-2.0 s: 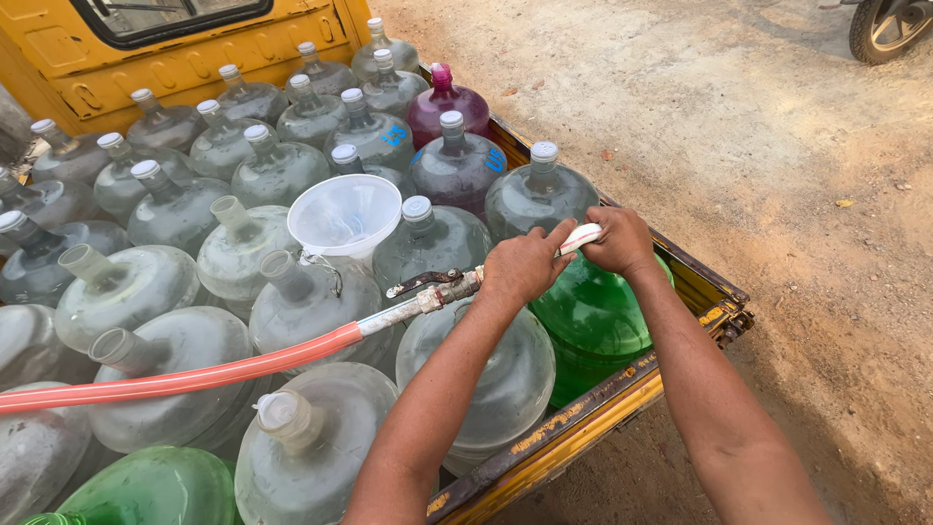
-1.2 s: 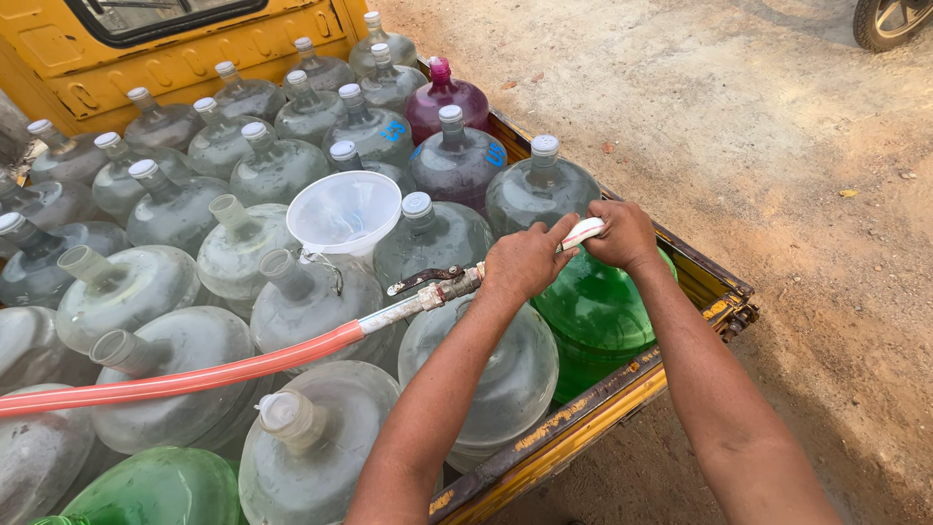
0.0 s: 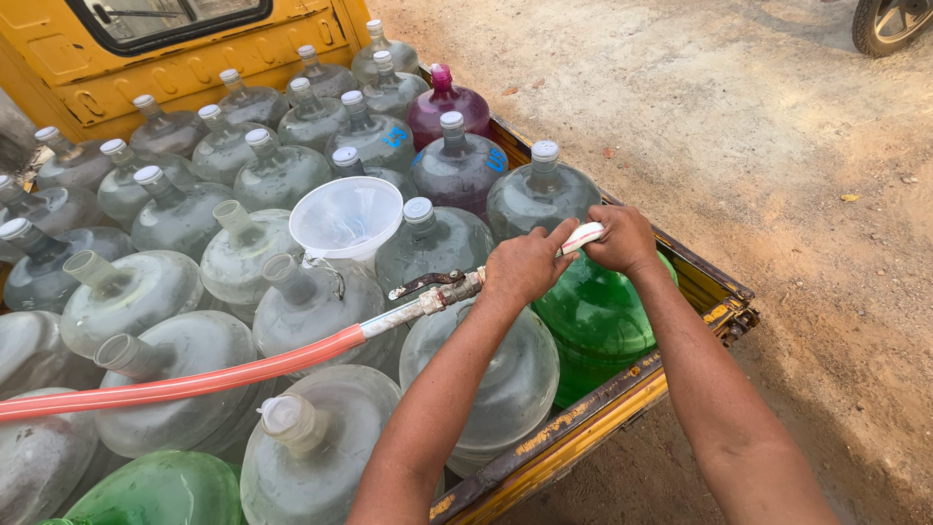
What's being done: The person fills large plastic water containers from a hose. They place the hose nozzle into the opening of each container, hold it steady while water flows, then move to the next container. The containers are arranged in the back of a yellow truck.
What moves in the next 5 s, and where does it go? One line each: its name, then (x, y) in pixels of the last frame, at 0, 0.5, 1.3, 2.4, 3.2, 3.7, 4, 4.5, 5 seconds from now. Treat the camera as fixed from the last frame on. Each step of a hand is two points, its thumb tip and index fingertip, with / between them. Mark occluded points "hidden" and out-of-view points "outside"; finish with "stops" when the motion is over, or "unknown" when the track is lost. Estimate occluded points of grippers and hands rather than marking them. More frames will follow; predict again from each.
orange hose with valve and white nozzle: (385, 321) (384, 321) (384, 321) (390, 328) (388, 325) (384, 316) (370, 301) (367, 302) (378, 312)
left hand: (575, 257)/(573, 219) (576, 257)/(573, 219) (575, 258)/(572, 219) (584, 262)/(579, 223) (583, 255)/(576, 221) (578, 251)/(577, 217) (576, 230)/(575, 194) (575, 226)/(573, 188) (575, 249)/(572, 218)
right hand: (581, 241)/(594, 233) (579, 241)/(593, 233) (580, 242)/(593, 234) (588, 246)/(600, 236) (582, 245)/(596, 234) (577, 240)/(581, 230) (575, 219)/(576, 209) (573, 213)/(574, 204) (574, 238)/(578, 229)

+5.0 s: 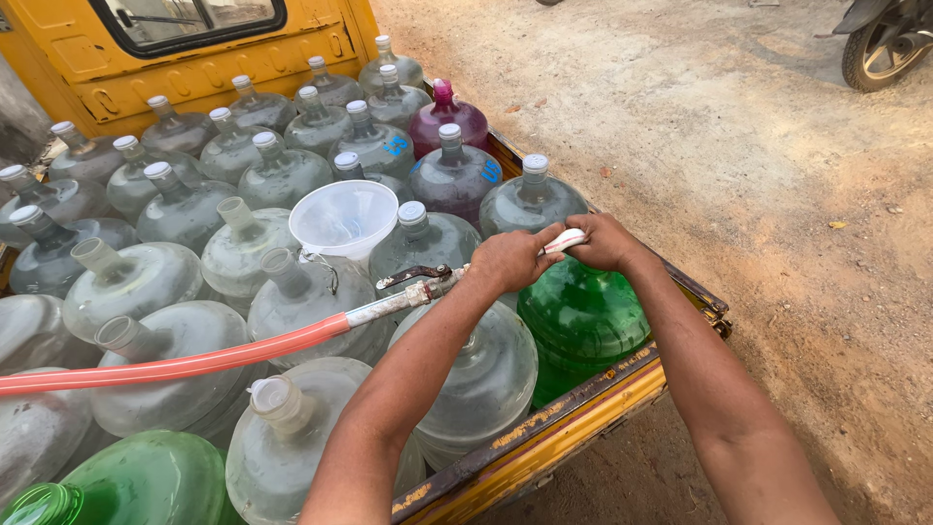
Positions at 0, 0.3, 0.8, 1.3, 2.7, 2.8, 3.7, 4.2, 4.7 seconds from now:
orange hose with valve and white nozzle: (370, 311) (370, 310) (370, 313) (370, 312) (228, 359) (238, 362) (252, 363) (241, 362) (224, 367)
white bottle cap: (268, 394) (268, 394) (268, 394) (268, 394) hidden hidden (273, 394) (335, 325) (601, 233)
left hand: (561, 258)/(561, 228) (560, 259)/(560, 230) (560, 259)/(560, 228) (561, 257)/(562, 224) (447, 331)/(456, 290) (452, 340)/(461, 301) (309, 389)/(309, 357) (367, 331)/(365, 324) (633, 201)/(626, 195)
right hand: (561, 248)/(566, 239) (561, 248)/(567, 240) (561, 249)/(565, 242) (562, 245)/(566, 238) (475, 315)/(475, 299) (478, 329)/(478, 303) (473, 330)/(481, 321) (466, 335)/(471, 320) (442, 336)/(451, 325)

